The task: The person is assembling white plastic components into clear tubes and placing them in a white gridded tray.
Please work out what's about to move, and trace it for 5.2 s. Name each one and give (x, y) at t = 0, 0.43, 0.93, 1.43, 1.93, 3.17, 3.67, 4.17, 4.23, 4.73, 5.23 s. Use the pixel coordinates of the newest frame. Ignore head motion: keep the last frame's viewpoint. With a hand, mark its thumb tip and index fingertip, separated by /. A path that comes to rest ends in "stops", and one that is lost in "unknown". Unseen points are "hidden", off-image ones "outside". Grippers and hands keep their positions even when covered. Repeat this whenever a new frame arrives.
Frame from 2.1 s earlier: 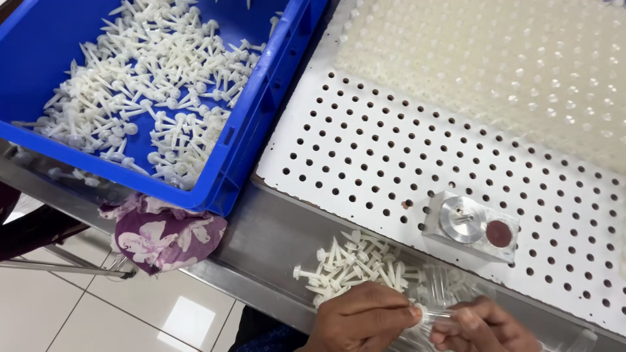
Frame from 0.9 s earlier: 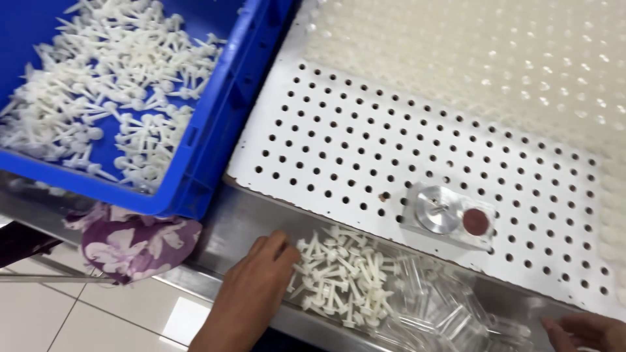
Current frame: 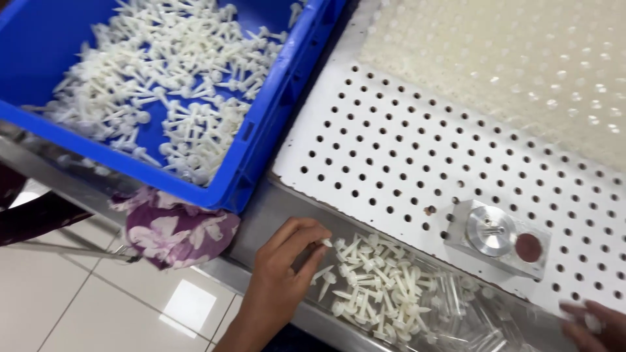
clear plastic tube: (585, 320) (557, 257) (550, 289) (454, 323) (447, 315) hidden hidden hidden hidden hidden hidden
white plastic pin: (326, 242) (327, 247) (383, 288) (432, 315) (431, 312) hidden hidden hidden hidden hidden hidden
clear plastic tube: hidden hidden hidden hidden hidden hidden hidden (576, 273) (572, 264) (556, 251) (518, 303)
white plastic pin: (321, 274) (321, 274) (321, 274) (321, 274) (321, 274) (321, 274) (321, 274) (323, 258) (324, 261) (322, 256) (411, 296)
left hand: (323, 252)/(323, 238) (324, 254)/(324, 238) (376, 292)/(381, 282) (421, 322)/(423, 310) (423, 317)/(429, 308) (298, 217)/(300, 188) (290, 233)/(291, 208) (311, 275)/(317, 259) (312, 275)/(318, 259) (312, 265)/(318, 249) (397, 294)/(406, 288)
right hand: (570, 320)/(582, 303) (566, 271)/(572, 257) (577, 296)/(583, 274) (477, 332)/(477, 321) (465, 318)/(459, 312) outside unknown

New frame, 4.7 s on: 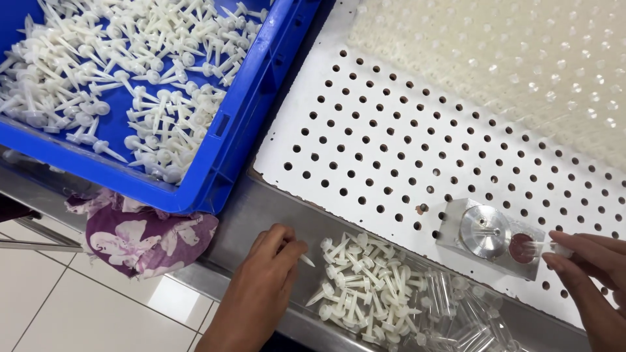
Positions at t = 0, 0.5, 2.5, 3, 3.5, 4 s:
clear plastic tube: (544, 248) (503, 297) hidden hidden hidden hidden
white plastic pin: (305, 259) (397, 301) hidden hidden hidden hidden
left hand: (295, 267)/(302, 251) (383, 300)/(393, 293) (326, 275)/(346, 259) (258, 224)/(263, 206) (287, 233)/(290, 218) (291, 236)/(292, 221)
right hand: (550, 262)/(560, 241) (567, 295)/(565, 273) (482, 322)/(490, 296) unknown

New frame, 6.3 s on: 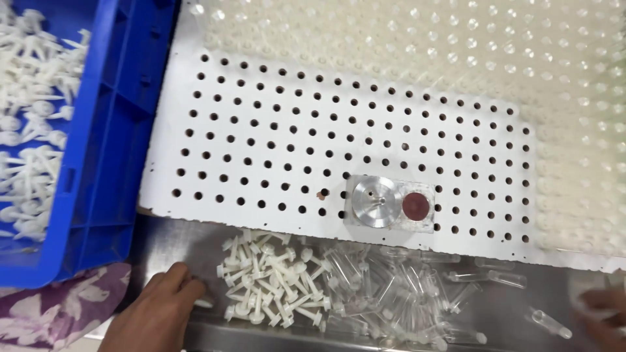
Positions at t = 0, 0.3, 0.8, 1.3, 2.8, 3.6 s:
clear plastic tube: (550, 324) (533, 285) (445, 228) hidden hidden hidden
white plastic pin: (202, 303) (217, 291) (239, 289) (268, 286) hidden hidden
left hand: (183, 310)/(203, 291) (194, 303)/(213, 278) (200, 300)/(214, 280) (262, 295)/(262, 280) (233, 267)/(235, 249) (208, 281)/(213, 259)
right hand: (573, 306)/(581, 300) (533, 297)/(546, 294) (450, 240)/(452, 215) unknown

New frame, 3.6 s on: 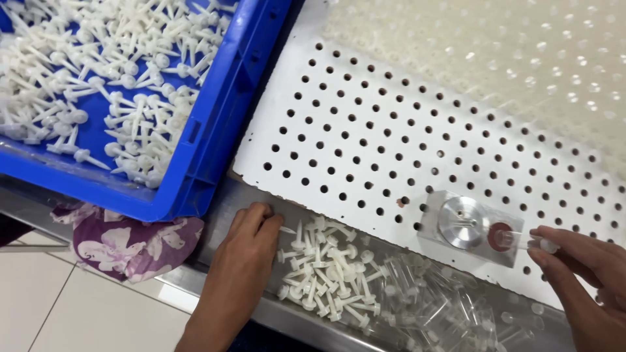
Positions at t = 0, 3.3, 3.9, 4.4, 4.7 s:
clear plastic tube: hidden hidden (526, 239) (457, 302) (450, 306)
white plastic pin: hidden hidden (284, 239) (404, 292) (417, 302)
left hand: (269, 242)/(277, 222) (262, 247)/(274, 233) (280, 247)/(280, 232) (387, 292)/(396, 284) (403, 311)/(409, 303)
right hand: (538, 255)/(547, 234) (542, 256)/(547, 245) (529, 252)/(532, 229) (489, 302)/(487, 281) (466, 308)/(464, 300)

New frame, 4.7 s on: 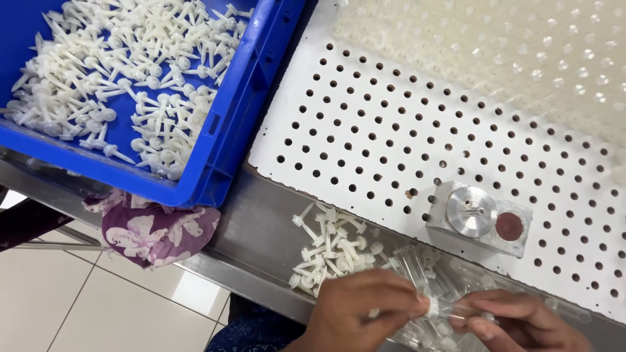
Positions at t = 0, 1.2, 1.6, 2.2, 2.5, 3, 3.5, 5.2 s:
clear plastic tube: hidden hidden hidden (556, 244) (540, 244) (525, 278) (467, 311) hidden
white plastic pin: hidden hidden hidden (301, 228) (301, 229) (379, 279) (433, 316) hidden
left hand: (415, 315)/(421, 307) (306, 222)/(302, 207) (296, 226)/(290, 205) (296, 234)/(296, 220) (295, 237)/(295, 221) (367, 279)/(374, 270) (422, 323)/(426, 313) (330, 244)/(336, 219)

